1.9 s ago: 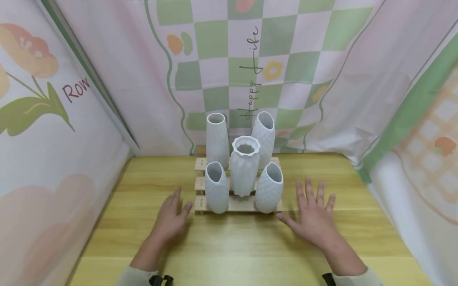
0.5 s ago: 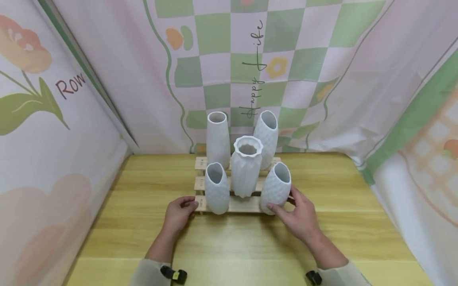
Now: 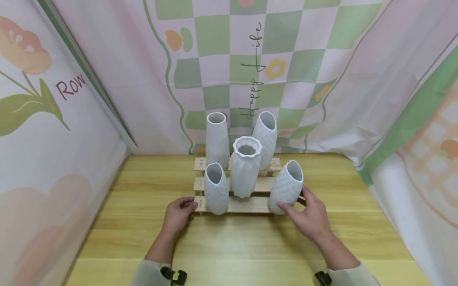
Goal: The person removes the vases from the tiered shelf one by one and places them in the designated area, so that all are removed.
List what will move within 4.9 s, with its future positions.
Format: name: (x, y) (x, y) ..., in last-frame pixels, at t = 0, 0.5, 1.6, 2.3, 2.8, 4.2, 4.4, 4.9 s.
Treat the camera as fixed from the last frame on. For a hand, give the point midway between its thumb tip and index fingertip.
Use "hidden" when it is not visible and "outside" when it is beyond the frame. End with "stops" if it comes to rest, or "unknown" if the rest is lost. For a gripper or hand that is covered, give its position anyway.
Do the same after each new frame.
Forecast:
white diamond-textured vase with slanted rim: (286, 188) (293, 187) (303, 178) (303, 171) (303, 167) stops
right hand: (295, 193) (302, 192) (311, 183) (314, 174) (313, 171) (318, 173) (320, 176) (314, 183)

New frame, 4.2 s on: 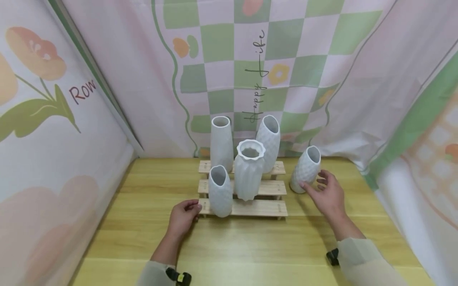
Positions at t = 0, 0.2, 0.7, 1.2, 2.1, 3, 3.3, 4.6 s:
right hand: (322, 176) (323, 179) (317, 187) (300, 192) (269, 202) (245, 206) (241, 205) (232, 198)

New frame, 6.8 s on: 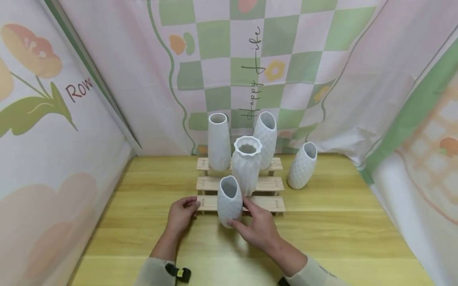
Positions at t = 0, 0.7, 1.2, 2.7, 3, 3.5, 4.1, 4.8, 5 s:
white diamond-textured vase with wavy rim: (230, 202) (239, 204) (245, 205) (259, 205) (262, 204) (269, 203) (276, 202) (285, 201) (287, 200)
right hand: (242, 209) (251, 212) (256, 214) (271, 214) (274, 213) (280, 212) (288, 211) (296, 210) (298, 209)

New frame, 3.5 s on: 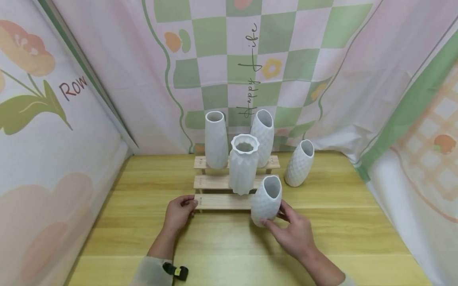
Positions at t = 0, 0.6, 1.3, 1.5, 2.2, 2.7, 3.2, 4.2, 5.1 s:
white diamond-textured vase with wavy rim: (266, 201) (274, 200) (282, 198) (285, 198) (295, 198) (301, 197) (308, 194) (317, 189) (321, 183)
right hand: (277, 210) (286, 209) (293, 207) (295, 207) (305, 207) (310, 206) (318, 204) (324, 197) (328, 190)

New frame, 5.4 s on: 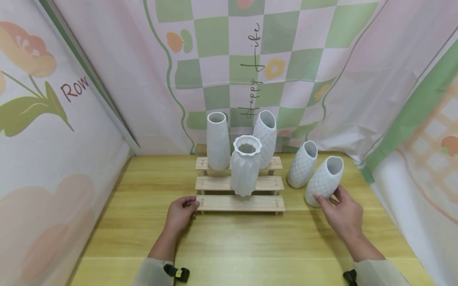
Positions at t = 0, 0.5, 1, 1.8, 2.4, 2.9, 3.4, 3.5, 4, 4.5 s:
white diamond-textured vase with wavy rim: (324, 182) (327, 177) (327, 173) stops
right hand: (332, 189) (335, 184) (334, 181) (336, 177) (337, 177) (338, 179) (344, 182) (345, 183) (340, 188) (330, 190)

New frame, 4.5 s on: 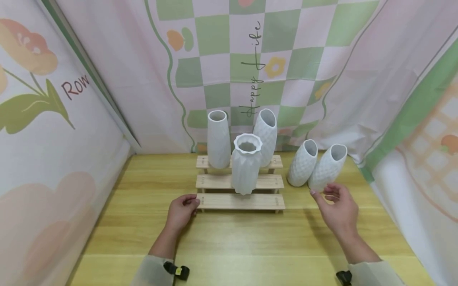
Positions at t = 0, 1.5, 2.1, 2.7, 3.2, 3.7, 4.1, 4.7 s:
right hand: (330, 189) (287, 183) (272, 182) (261, 177) (255, 175) (252, 174) (252, 174) (255, 177)

